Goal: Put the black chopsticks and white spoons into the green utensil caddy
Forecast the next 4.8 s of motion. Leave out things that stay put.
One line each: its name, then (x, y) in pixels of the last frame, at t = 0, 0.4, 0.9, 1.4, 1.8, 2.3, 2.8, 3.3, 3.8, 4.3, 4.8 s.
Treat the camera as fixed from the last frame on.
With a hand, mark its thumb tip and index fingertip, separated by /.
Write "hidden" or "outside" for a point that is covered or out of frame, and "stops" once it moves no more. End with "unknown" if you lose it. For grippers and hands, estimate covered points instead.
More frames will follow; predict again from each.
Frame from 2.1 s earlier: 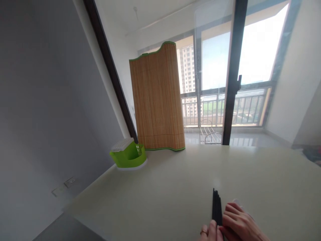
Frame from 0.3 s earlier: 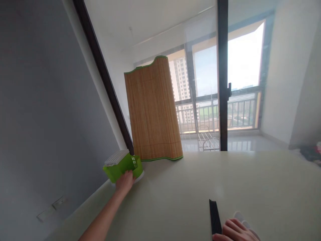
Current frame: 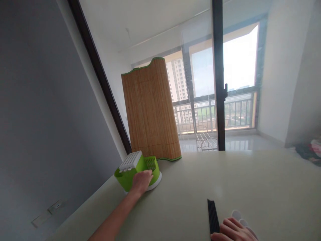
green utensil caddy: (138, 173) (167, 172) (209, 171) stops
pair of black chopsticks: (211, 218) (211, 218) (211, 218) (211, 218) (210, 228) (176, 221) (177, 182) (191, 145) (198, 153) stops
pair of black chopsticks: (213, 218) (213, 218) (213, 218) (213, 218) (213, 218) (213, 218) (213, 218) (213, 218) (213, 218) (213, 218) (208, 232)

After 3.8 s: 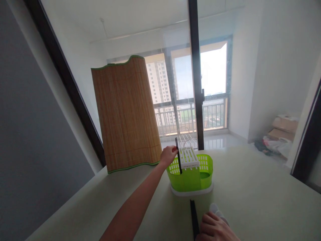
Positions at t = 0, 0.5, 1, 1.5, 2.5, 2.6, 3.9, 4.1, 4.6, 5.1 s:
pair of black chopsticks: (194, 220) (194, 220) (187, 238) (183, 226) (174, 196) (174, 198) (177, 156) stops
pair of black chopsticks: (196, 220) (196, 220) (196, 220) (196, 220) (196, 220) (196, 220) (196, 220) (196, 220) (194, 231) (162, 229)
left hand: (178, 151)/(178, 150) (184, 192)/(185, 189) (188, 220)/(184, 213) unknown
right hand: outside outside outside outside outside outside outside outside outside (204, 240)/outside

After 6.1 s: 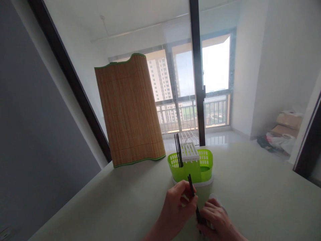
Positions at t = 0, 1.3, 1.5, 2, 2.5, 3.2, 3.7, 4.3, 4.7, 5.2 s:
pair of black chopsticks: (195, 202) (176, 151) stops
white spoon: hidden hidden hidden (213, 218) (209, 222) (179, 187) (169, 151) (174, 156) stops
left hand: (196, 198)/(196, 196) (178, 145)/(176, 148) (180, 147)/(178, 149) (183, 175)/(184, 175) (210, 199)/(209, 203) (174, 177)/(174, 179) (163, 144)/(162, 145) (171, 152)/(169, 147) (191, 202)/(195, 201) (197, 212)/(202, 209)
right hand: (196, 224)/(205, 226) (204, 210)/(204, 219) (205, 211)/(205, 220) (213, 192)/(210, 195) (212, 198)/(208, 199) (211, 202)/(207, 204) (211, 202)/(207, 203) (212, 197)/(210, 199) (211, 199)/(212, 199) (211, 198)/(217, 206)

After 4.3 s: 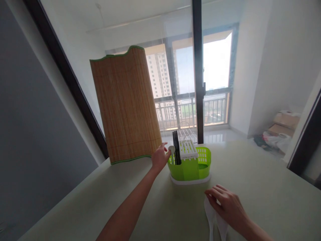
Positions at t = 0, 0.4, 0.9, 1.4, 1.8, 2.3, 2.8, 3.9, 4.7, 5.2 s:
white spoon: (210, 218) (210, 218) (211, 218) (183, 171) (166, 148) (171, 155) (169, 155) (169, 155) hidden hidden
white spoon: (222, 226) (222, 226) (222, 226) (222, 226) (222, 226) (222, 226) (222, 226) (194, 175) (171, 153) (171, 154)
left hand: (169, 149)/(167, 145) (188, 200)/(192, 198) (193, 209)/(199, 206) (192, 204)/(196, 202) (196, 208)/(201, 203) (199, 212)/(203, 207) (195, 209)/(200, 204) (196, 213)/(200, 211) (200, 218)/(204, 214) (201, 219)/(204, 214)
right hand: (209, 195)/(207, 197) (208, 196)/(209, 196) (208, 196)/(214, 203) (196, 149)/(197, 150) (173, 134)/(175, 135) (174, 145)/(176, 147) (187, 162)/(186, 161) (206, 157)/(206, 156) (173, 146)/(174, 149) (172, 167)/(173, 170)

